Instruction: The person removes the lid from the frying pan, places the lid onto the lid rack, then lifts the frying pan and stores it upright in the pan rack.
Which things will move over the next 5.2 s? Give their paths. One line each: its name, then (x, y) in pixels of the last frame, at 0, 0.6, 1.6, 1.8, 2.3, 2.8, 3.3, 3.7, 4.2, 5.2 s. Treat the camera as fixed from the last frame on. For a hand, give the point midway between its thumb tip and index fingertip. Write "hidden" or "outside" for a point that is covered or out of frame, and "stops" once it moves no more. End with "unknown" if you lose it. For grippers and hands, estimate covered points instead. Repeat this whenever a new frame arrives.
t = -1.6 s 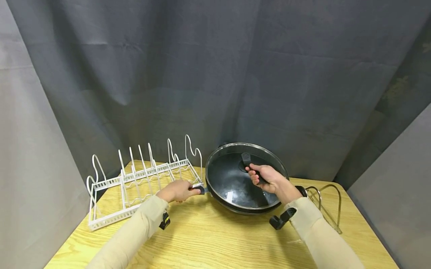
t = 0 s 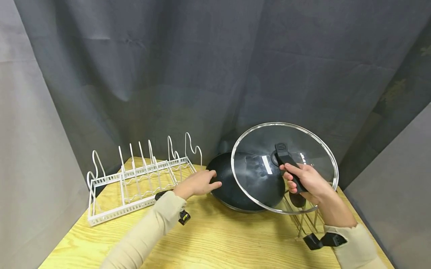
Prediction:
glass lid with black handle: (284, 167) (308, 172) (339, 179) (345, 179) (349, 178) (358, 180) (370, 181) (377, 182) (382, 183) (365, 191)
left hand: (225, 179) (238, 182) (264, 191) (269, 192) (281, 192) (292, 191) (298, 193) (305, 191) (308, 192) (307, 195)
right hand: (286, 166) (307, 172) (331, 179) (333, 180) (333, 179) (339, 179) (346, 180) (349, 181) (349, 183) (335, 196)

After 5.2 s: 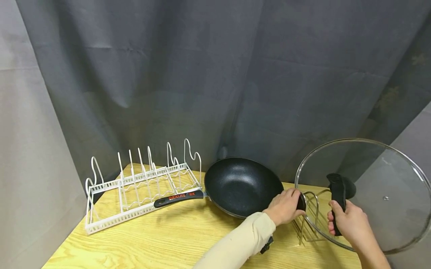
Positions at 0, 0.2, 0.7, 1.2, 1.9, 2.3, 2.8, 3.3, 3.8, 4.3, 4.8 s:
glass lid with black handle: (363, 196) (359, 197) (352, 199) (348, 201) (345, 200) (345, 199) (340, 196) (335, 196) stops
right hand: (334, 201) (331, 203) (327, 206) (324, 208) (323, 203) (323, 202) (320, 204) (317, 204) stops

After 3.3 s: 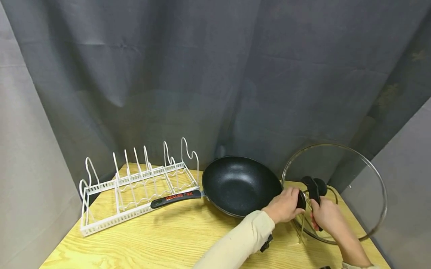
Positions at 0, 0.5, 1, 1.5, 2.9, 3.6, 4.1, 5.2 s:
left hand: (305, 198) (305, 198) (305, 198) (305, 198) (276, 190) (237, 192) (218, 194) (189, 192)
right hand: (315, 202) (314, 200) (313, 200) (314, 201) (315, 191) (278, 199) (252, 210) (216, 209)

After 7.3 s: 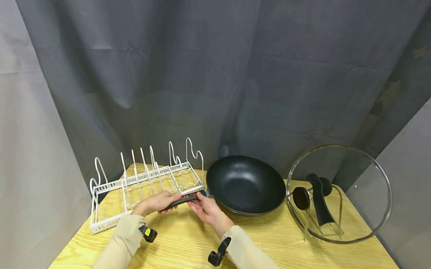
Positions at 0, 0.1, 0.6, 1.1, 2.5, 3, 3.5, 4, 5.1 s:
left hand: (185, 201) (186, 202) (193, 209) (200, 217) (233, 239) (245, 242) (257, 247) (267, 245) (263, 240)
right hand: (201, 191) (202, 192) (205, 198) (209, 204) (228, 217) (236, 218) (243, 220) (247, 220) (247, 213)

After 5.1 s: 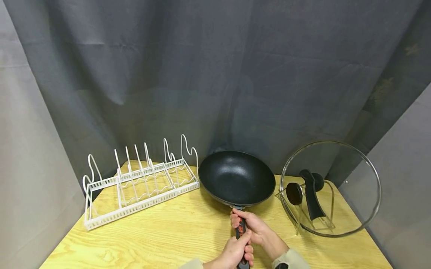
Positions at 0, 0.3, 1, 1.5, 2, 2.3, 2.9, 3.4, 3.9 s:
black frying pan: (237, 179) (237, 177) (239, 170) (239, 162) (239, 156) (241, 154) (237, 149) (236, 144) (235, 137)
left hand: (255, 235) (253, 237) (254, 238) (255, 234) (252, 232) (249, 232) (250, 232) (250, 235) (246, 234)
right hand: (240, 209) (239, 210) (239, 206) (239, 200) (237, 197) (236, 197) (232, 196) (229, 196) (227, 197)

